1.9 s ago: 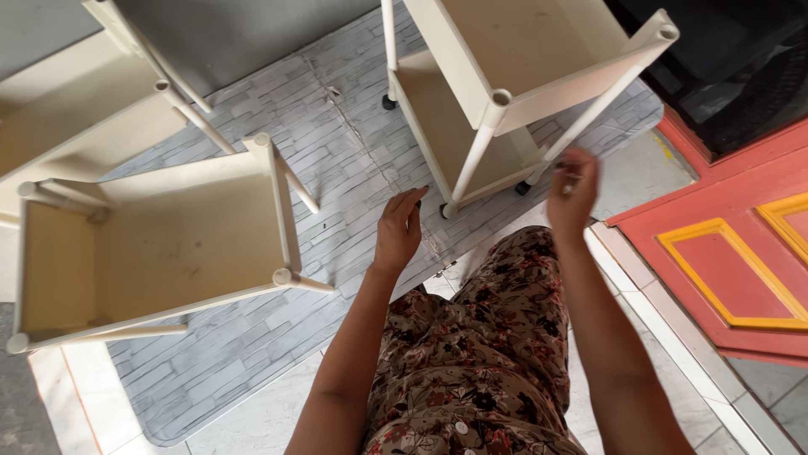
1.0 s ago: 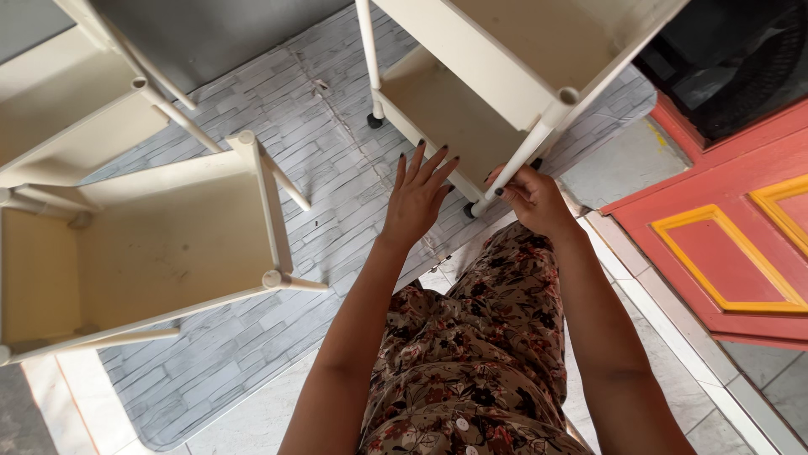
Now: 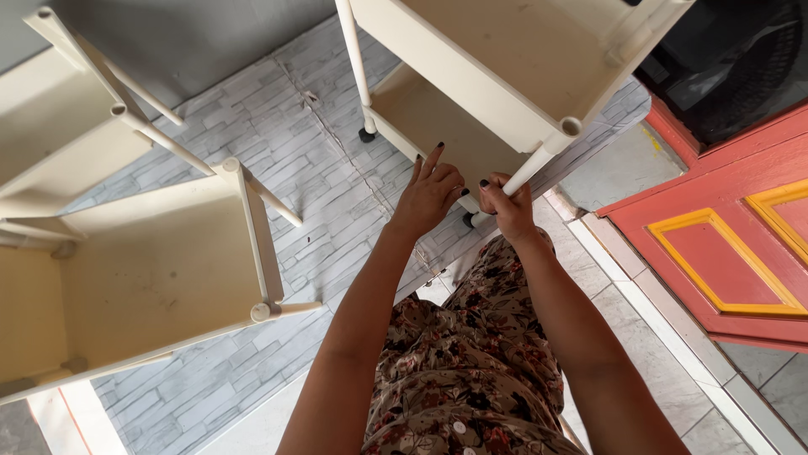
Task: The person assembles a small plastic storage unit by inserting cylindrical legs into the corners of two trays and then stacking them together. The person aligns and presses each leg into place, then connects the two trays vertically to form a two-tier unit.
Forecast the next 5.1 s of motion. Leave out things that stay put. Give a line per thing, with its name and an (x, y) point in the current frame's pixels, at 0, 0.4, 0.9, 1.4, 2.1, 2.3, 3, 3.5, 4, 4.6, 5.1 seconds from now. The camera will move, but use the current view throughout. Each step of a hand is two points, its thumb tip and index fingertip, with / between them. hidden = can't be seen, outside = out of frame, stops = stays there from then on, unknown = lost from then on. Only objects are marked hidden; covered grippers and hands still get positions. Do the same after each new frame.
cream two-tier plastic cart with wheels: (502, 91) (502, 92) (497, 90) (479, 68) (472, 69) (474, 69) (471, 77) (454, 82) (454, 90) (465, 100) (477, 108)
left hand: (463, 192)/(459, 188) (462, 190)/(459, 186) (460, 192)/(458, 188) (441, 183)/(440, 156) (368, 172)/(347, 145) (370, 167)/(358, 144) (400, 200)/(398, 195) (397, 190)/(400, 171) (423, 212)/(419, 205) (448, 212)/(443, 202) (450, 212)/(444, 206)
right hand: (485, 184)/(499, 205) (490, 175)/(498, 200) (487, 179)/(497, 206) (474, 208)/(485, 188) (513, 191)/(518, 178) (519, 183)/(522, 171) (546, 151)/(550, 119) (495, 187)/(484, 153) (500, 184)/(495, 144) (515, 215)/(501, 170) (486, 190)/(495, 215)

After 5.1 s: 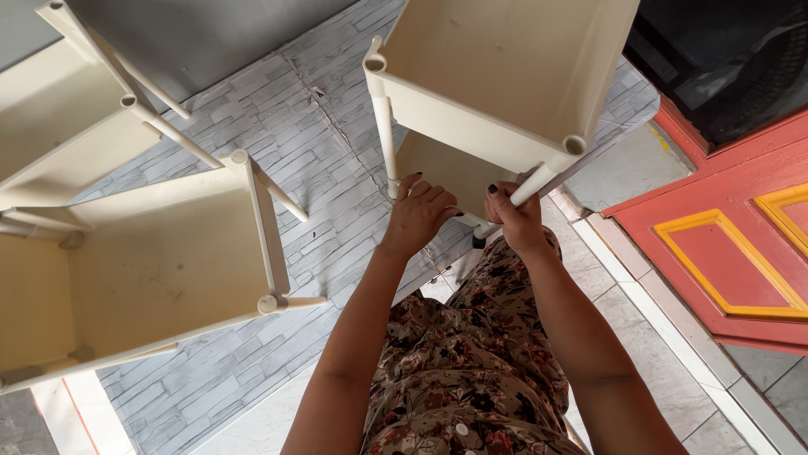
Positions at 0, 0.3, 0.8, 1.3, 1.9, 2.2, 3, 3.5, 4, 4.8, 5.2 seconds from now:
cream two-tier plastic cart with wheels: (486, 107) (490, 109) (487, 104) (497, 109) (485, 95) (482, 95) (490, 88) (478, 91) (484, 94) (486, 107) (486, 101)
left hand: (457, 211)/(450, 205) (458, 213)/(451, 207) (460, 212)/(453, 204) (459, 216)/(450, 210) (452, 208)/(444, 198) (394, 175)/(376, 161) (437, 200)/(439, 193) (445, 226)/(436, 187) (435, 220)/(440, 210) (442, 230)/(447, 221) (440, 231)/(447, 219)
right hand: (494, 190)/(502, 215) (493, 197)/(500, 215) (494, 191)/(496, 212) (493, 196)/(503, 222) (487, 216)/(496, 206) (485, 225)/(497, 203) (532, 175)/(535, 152) (549, 170)/(573, 138) (471, 204)/(460, 188) (460, 212)/(480, 220) (458, 204)/(466, 221)

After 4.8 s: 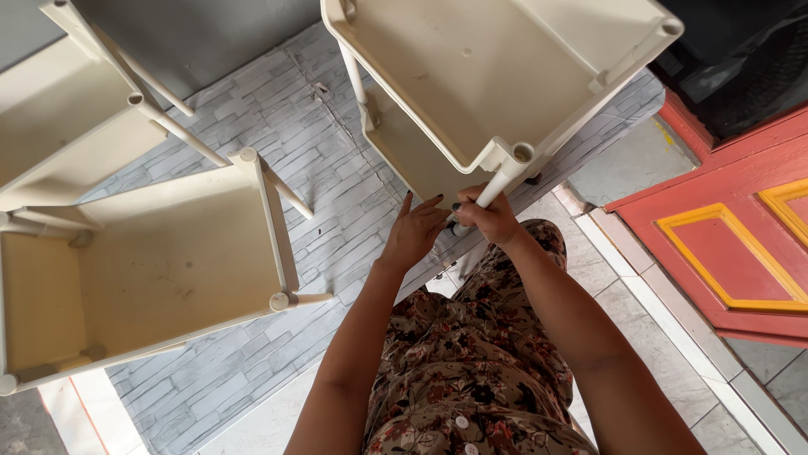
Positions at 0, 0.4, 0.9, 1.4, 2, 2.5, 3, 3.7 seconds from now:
cream two-tier plastic cart with wheels: (486, 101) (486, 95) (493, 100) (479, 97) (470, 89) (485, 87) (486, 95) (494, 97)
left hand: (444, 225)/(449, 216) (442, 226)/(449, 214) (446, 227)/(451, 218) (446, 226)/(448, 222) (467, 224)/(464, 208) (430, 202)/(435, 196) (434, 170)/(428, 185) (436, 176)/(421, 205)
right hand: (461, 206)/(482, 214) (459, 198)/(467, 215) (463, 200)/(478, 221) (459, 207)/(472, 218) (561, 161)/(572, 129) (542, 170)/(542, 159) (520, 180)/(521, 186) (520, 174)/(534, 197)

